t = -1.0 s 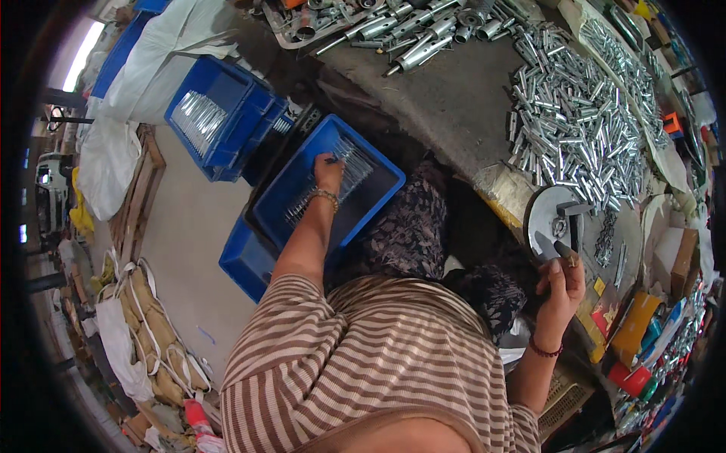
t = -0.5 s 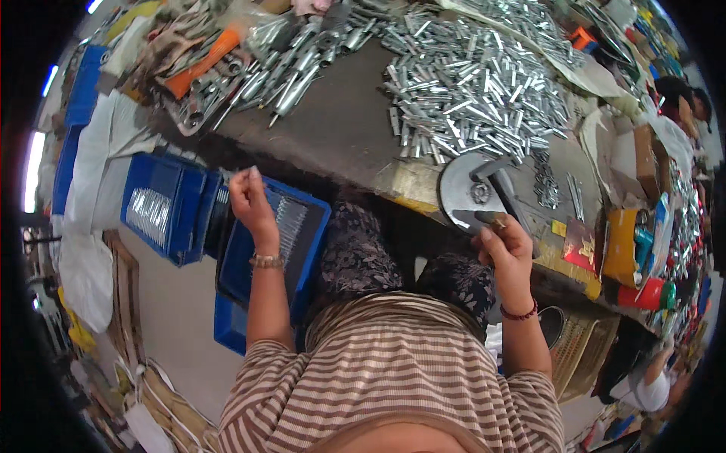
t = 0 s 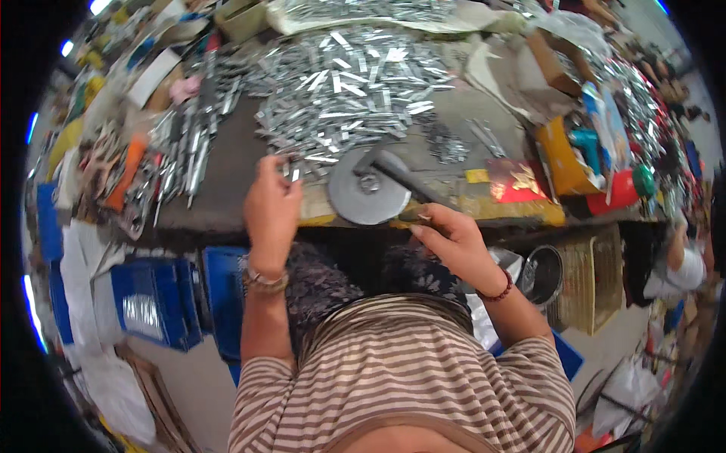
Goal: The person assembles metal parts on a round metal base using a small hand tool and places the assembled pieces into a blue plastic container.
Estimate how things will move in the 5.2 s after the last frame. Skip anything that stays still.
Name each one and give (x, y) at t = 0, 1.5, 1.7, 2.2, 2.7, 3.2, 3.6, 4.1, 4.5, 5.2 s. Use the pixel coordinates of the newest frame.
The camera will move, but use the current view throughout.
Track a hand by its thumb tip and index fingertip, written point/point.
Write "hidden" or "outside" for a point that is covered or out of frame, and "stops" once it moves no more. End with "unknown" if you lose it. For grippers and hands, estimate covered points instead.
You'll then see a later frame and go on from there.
short silver metal sleeve: (293, 172) (352, 208) (350, 209) (353, 208) (352, 209) (354, 210) stops
left hand: (295, 184)/(281, 164) (348, 214)/(345, 204) (347, 214)/(345, 205) (343, 213)/(343, 205) (343, 214)/(343, 206) (343, 213)/(343, 206) (347, 213)/(346, 204) (350, 212)/(349, 204) (341, 209)/(344, 205) (349, 210)/(348, 202)
right hand: (413, 229)/(409, 220) (399, 209)/(398, 205) (398, 212)/(397, 208) (394, 207)/(394, 201) (389, 206)/(389, 196) (435, 142)/(440, 135) (397, 187)/(402, 172) (373, 211)/(378, 199) (367, 206)/(367, 200) (417, 185)/(413, 169)

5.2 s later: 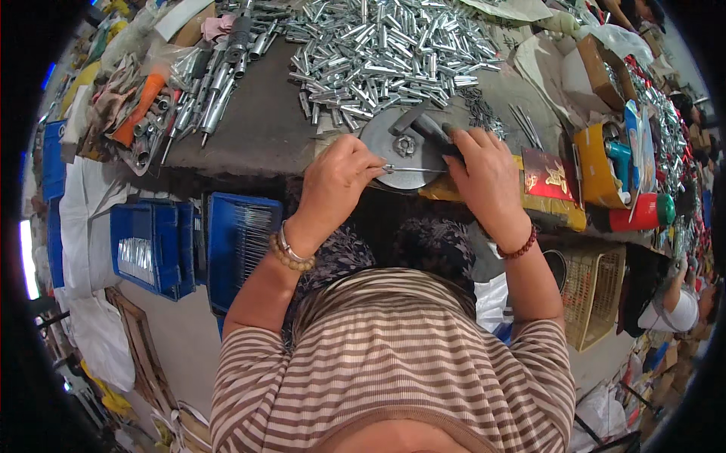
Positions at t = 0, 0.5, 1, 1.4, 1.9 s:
small hammer with dark handle: (438, 138) (433, 176) (432, 145) (437, 153) (437, 153)
short silver metal sleeve: (386, 168) (382, 168) (385, 171) (380, 167) (326, 167)
thin metal rod: (420, 170) (404, 180) (417, 176) (400, 200) (354, 211)
left hand: (376, 171)/(376, 162) (372, 169)/(376, 162) (373, 173)/(377, 163) (370, 183)/(361, 153) (330, 187)/(310, 162)
right hand: (451, 157)/(450, 139) (458, 200)/(440, 185) (443, 177)/(438, 165) (409, 224)/(418, 209) (405, 208)/(408, 186)

